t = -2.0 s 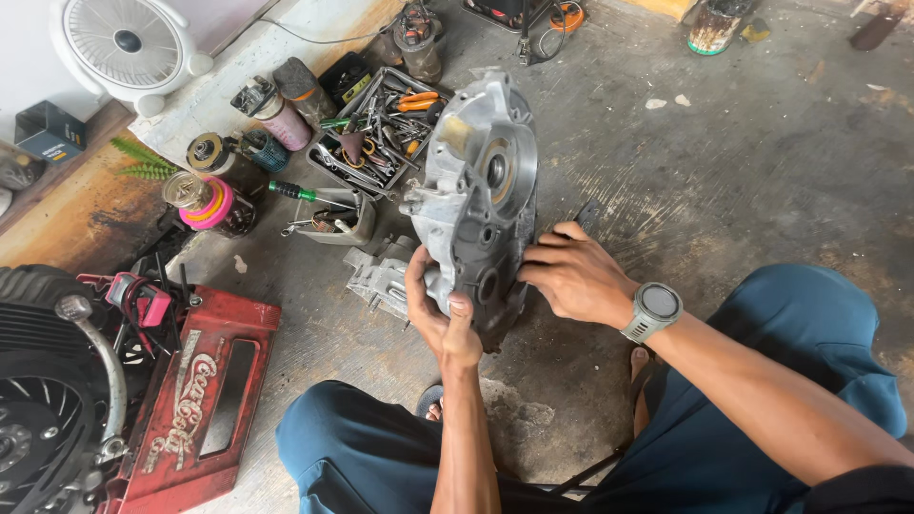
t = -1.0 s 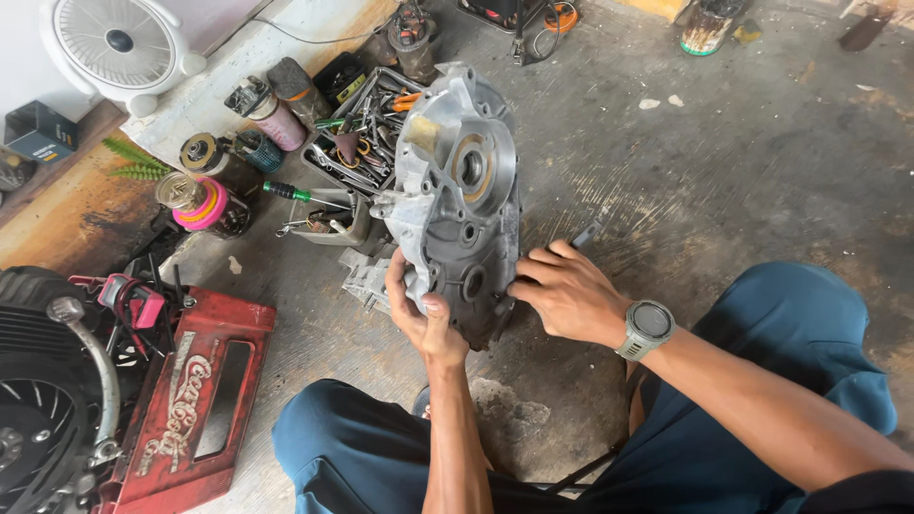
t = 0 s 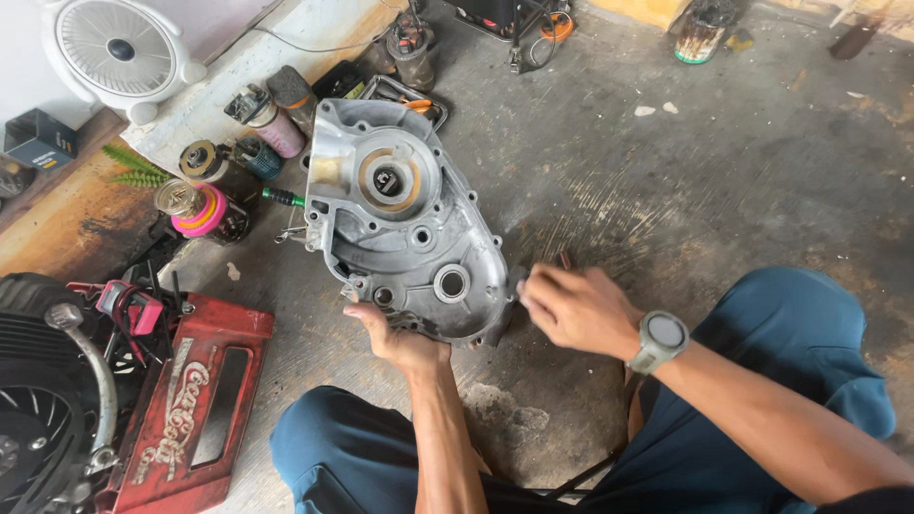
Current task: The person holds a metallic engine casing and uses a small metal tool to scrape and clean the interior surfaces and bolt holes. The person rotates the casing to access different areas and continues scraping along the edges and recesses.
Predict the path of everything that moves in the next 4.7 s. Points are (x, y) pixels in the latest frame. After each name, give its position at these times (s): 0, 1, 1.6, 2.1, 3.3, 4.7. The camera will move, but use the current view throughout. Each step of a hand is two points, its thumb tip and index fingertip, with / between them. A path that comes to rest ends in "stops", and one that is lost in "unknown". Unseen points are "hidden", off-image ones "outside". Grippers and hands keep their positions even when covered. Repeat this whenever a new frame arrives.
left hand: (354, 305)/(356, 265) (330, 315)/(355, 267) (335, 312)/(350, 269) stops
right hand: (527, 300)/(534, 305) (539, 285)/(556, 303) (523, 298)/(531, 309) (531, 283)/(545, 300) (538, 288)/(541, 299) (547, 284)/(543, 294)

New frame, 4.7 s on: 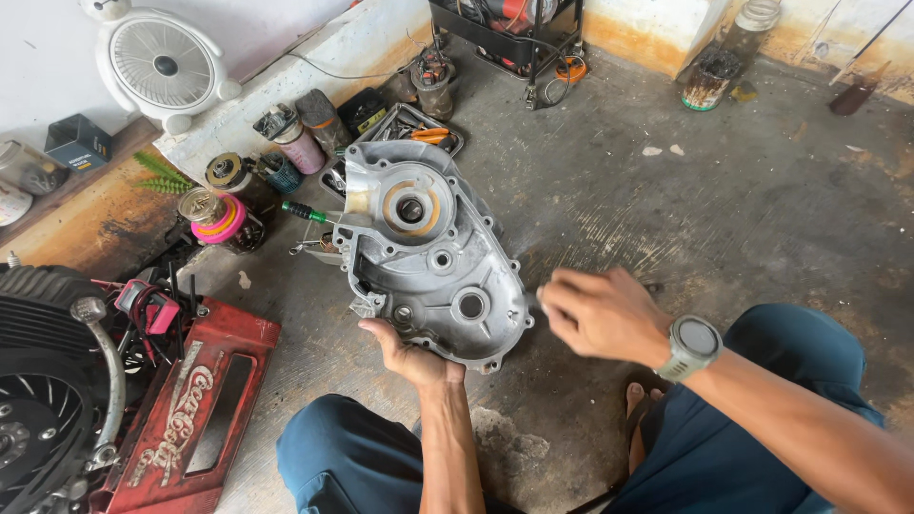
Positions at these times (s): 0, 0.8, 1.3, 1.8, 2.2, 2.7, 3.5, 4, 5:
silver engine casing half: (431, 254) (438, 256) (428, 253) (405, 252) (401, 253) (417, 242) (488, 203) (507, 202) (502, 199)
thin flat metal scraper: (543, 300) (551, 311) (536, 328) (542, 310) (536, 321) (533, 309) (528, 293) (526, 284) (520, 280)
left hand: (354, 318)/(390, 274) (359, 314)/(396, 276) (370, 320)/(386, 285) (349, 336)/(358, 297) (339, 335)/(343, 287) (376, 344)/(369, 293) (476, 336)/(419, 259) (495, 335)/(438, 261) (489, 325)/(434, 256)
right hand: (555, 307)/(551, 316) (564, 311)/(576, 325) (543, 336)/(554, 346) (550, 316)/(558, 327) (544, 327)/(556, 340) (540, 311)/(549, 320) (532, 301)/(521, 305) (540, 297)/(532, 299) (535, 302)/(524, 296)

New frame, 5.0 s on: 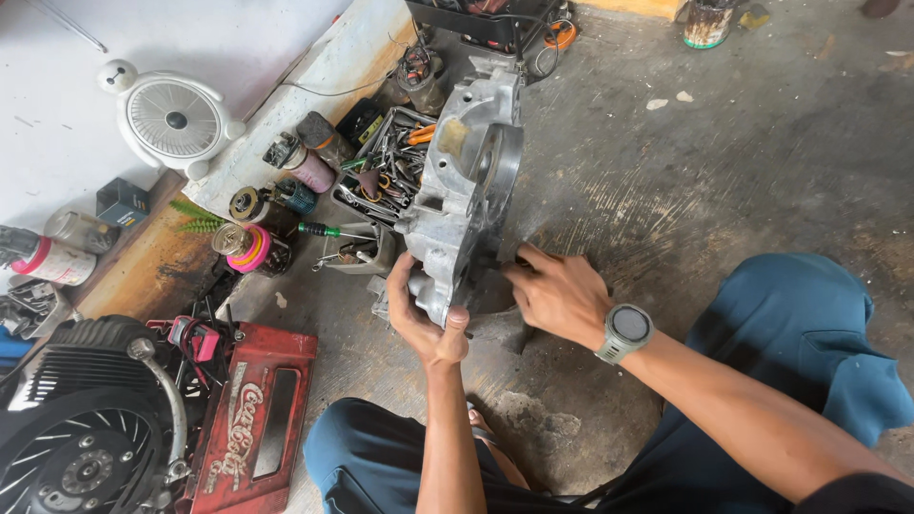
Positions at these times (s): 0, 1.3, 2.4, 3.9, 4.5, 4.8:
silver engine casing half: (463, 193) (451, 199) (423, 221) (417, 218) (424, 224) (423, 204)
thin flat metal scraper: (504, 266) (502, 298) (496, 314) (490, 327) (507, 296) (509, 278)
left hand: (466, 317)/(412, 258) (446, 315)/(403, 264) (370, 311)/(362, 274) (359, 328)/(361, 269) (369, 279)/(377, 261) (380, 245)/(384, 231)
right hand: (521, 285)/(512, 280) (513, 303)/(509, 309) (517, 319)/(508, 329) (505, 339)/(499, 349) (490, 318)/(481, 324) (488, 306)/(485, 312)

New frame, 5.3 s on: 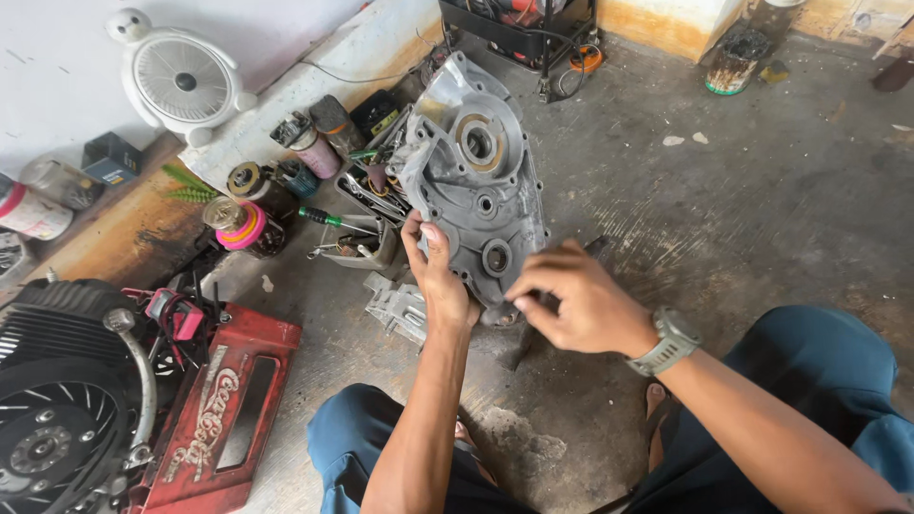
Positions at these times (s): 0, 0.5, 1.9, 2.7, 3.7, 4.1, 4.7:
silver engine casing half: (474, 188) (481, 195) (462, 191) (461, 199) (464, 208) (454, 217) (443, 243)
thin flat metal scraper: (546, 284) (544, 274) (544, 280) (545, 275) (542, 282) (529, 299) (533, 273)
left hand: (424, 225)/(423, 214) (456, 222)/(436, 209) (398, 220)/(410, 206) (397, 224)/(411, 210) (394, 226)/(416, 216) (410, 223)/(410, 227) (396, 226)/(403, 243)
right hand: (521, 299)/(518, 308) (527, 302)/(533, 308) (530, 306)/(527, 311) (534, 294)/(532, 302) (531, 303)/(526, 309) (538, 299)/(527, 303) (549, 272)/(542, 278)

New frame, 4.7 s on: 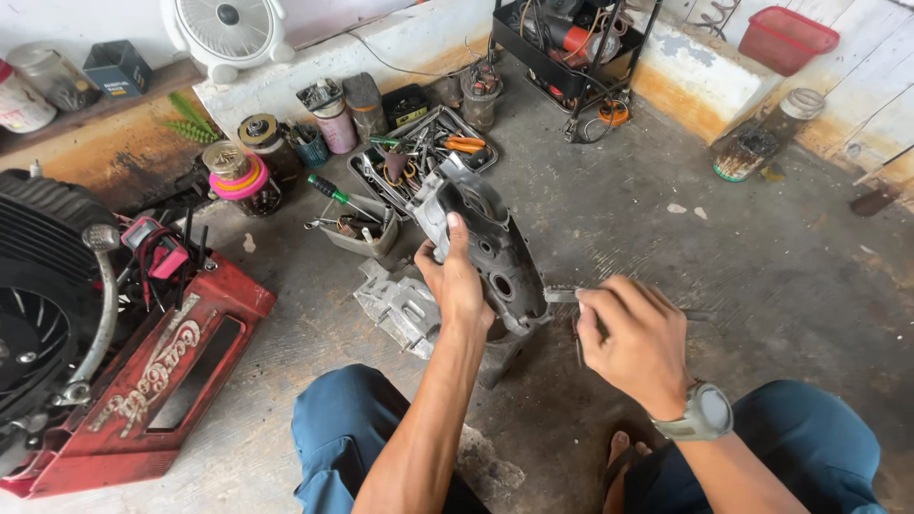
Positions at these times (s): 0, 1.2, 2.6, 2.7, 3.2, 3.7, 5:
silver engine casing half: (486, 246) (517, 207) (521, 211) (520, 208) (522, 206) (532, 214) (539, 221)
thin flat metal scraper: (574, 297) (543, 318) (551, 307) (539, 322) (540, 322) (530, 302) (548, 322)
left hand: (451, 217)/(440, 236) (445, 237)/(452, 221) (486, 234)/(471, 214) (478, 232)/(465, 213) (480, 234)/(468, 215) (489, 240)/(480, 221) (490, 233)/(486, 222)
right hand: (590, 300)/(582, 304) (537, 326)/(538, 334) (562, 317)/(571, 328) (542, 328)/(551, 336) (545, 332)/(548, 335) (546, 313)/(546, 320) (550, 333)/(559, 343)

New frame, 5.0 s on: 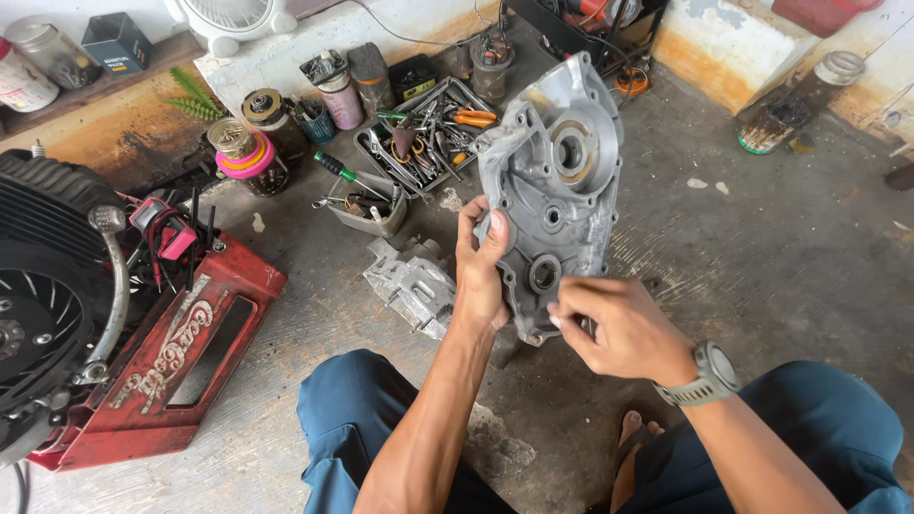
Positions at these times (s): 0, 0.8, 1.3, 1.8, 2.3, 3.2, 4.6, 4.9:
silver engine casing half: (551, 200) (539, 200) (548, 206) (551, 201) (521, 203) (485, 208) (501, 192) (492, 196)
thin flat metal scraper: (560, 306) (559, 311) (581, 294) (573, 299) (553, 310) (559, 318) (563, 309) (553, 323)
left hand: (499, 213)/(496, 201) (513, 222)/(489, 197) (527, 223)/(501, 198) (534, 223)/(507, 197) (487, 201)/(474, 193) (430, 199)/(434, 211) (434, 195)/(447, 196) (426, 198)/(439, 197)
right hand: (561, 317)/(571, 328) (561, 312)/(562, 321) (561, 307)/(558, 314) (550, 315)/(545, 317) (560, 312)/(547, 311) (561, 321)/(567, 331) (569, 320)/(574, 322) (549, 331)/(556, 335)

